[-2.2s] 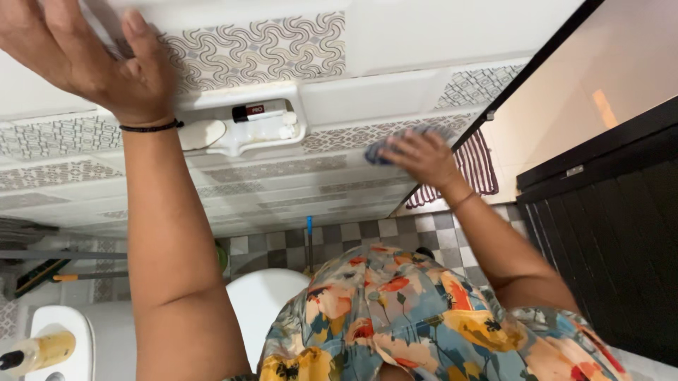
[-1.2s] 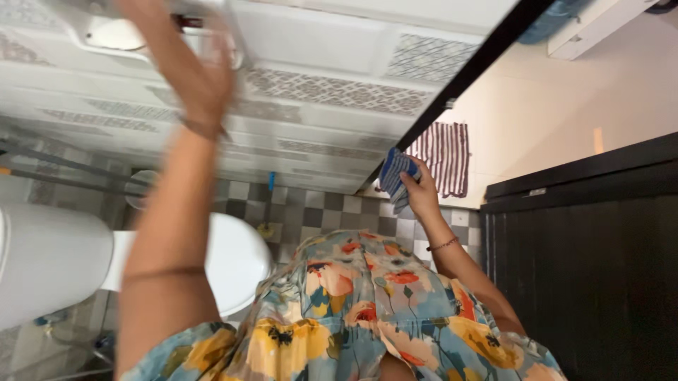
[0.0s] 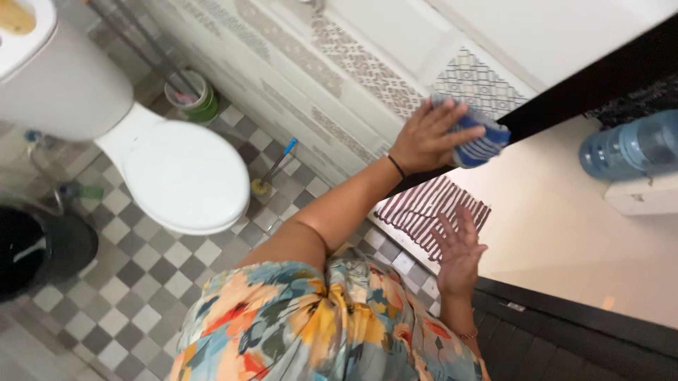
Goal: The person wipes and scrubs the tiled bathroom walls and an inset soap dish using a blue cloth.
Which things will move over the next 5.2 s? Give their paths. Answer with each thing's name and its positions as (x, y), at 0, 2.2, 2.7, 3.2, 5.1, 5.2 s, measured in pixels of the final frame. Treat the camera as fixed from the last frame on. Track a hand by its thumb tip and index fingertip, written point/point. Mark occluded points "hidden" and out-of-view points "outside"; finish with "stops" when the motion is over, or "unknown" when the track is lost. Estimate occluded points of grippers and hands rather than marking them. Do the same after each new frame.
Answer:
blue and grey striped cloth: (474, 135) hidden outside outside hidden (560, 96)
right hand: (486, 243)/(461, 208) (443, 141)/(484, 132) (437, 144)/(479, 134) (441, 132)/(481, 124) unknown

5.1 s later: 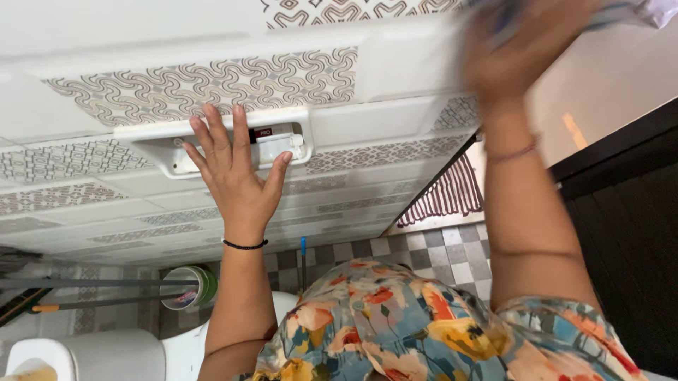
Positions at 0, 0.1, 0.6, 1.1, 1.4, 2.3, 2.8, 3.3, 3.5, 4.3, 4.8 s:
blue and grey striped cloth: hidden (425, 69) (352, 59) (415, 59) (384, 39) (370, 98) (453, 95) (346, 150) (395, 142) (479, 93) (379, 149)

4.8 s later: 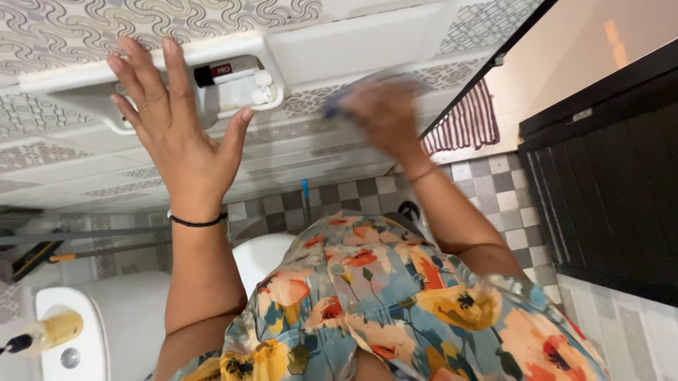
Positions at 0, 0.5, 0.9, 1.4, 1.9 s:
blue and grey striped cloth: (373, 93) (322, 118) (417, 106) (417, 116) (308, 133)
left hand: (252, 109)/(170, 46) (258, 115)/(173, 48) (251, 117)/(169, 56) (247, 125)/(145, 66) unknown
right hand: (356, 106)/(353, 90) (316, 127)/(299, 126) (386, 116)/(406, 107) (403, 129)/(397, 116) (314, 153)/(289, 154)

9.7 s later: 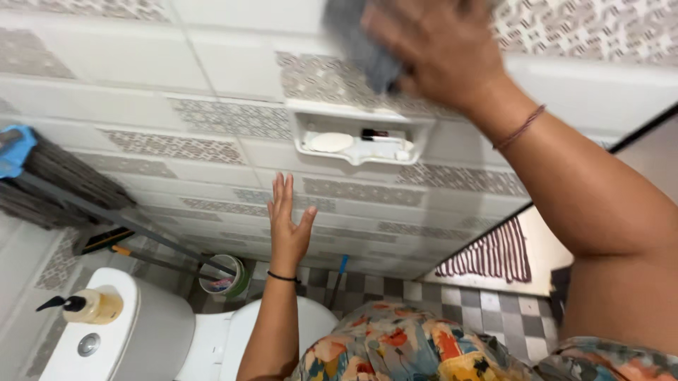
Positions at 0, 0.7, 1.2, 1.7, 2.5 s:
blue and grey striped cloth: hidden (646, 38) (483, 132) (404, 193) (371, 198)
left hand: (315, 204)/(289, 174) (417, 188)/(394, 144) (431, 183)/(401, 141) (417, 252)/(401, 231) (374, 209)/(337, 191)

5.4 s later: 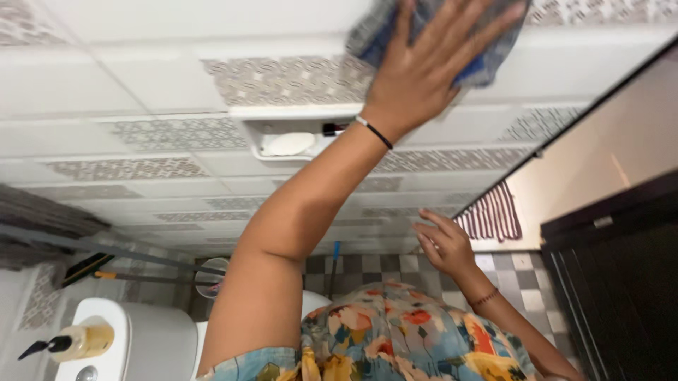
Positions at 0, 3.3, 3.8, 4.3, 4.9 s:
blue and grey striped cloth: (440, 37) (464, 168) (407, 149) (364, 277) (338, 293)
left hand: (467, 74)/(494, 21) (357, 150)/(326, 119) (404, 234)/(362, 206) (381, 283)/(341, 264) (326, 283)/(331, 276)
right hand: (422, 233)/(418, 224) (458, 172)/(436, 165) (410, 154)/(389, 154) (358, 265)/(346, 255) (346, 301)/(325, 270)

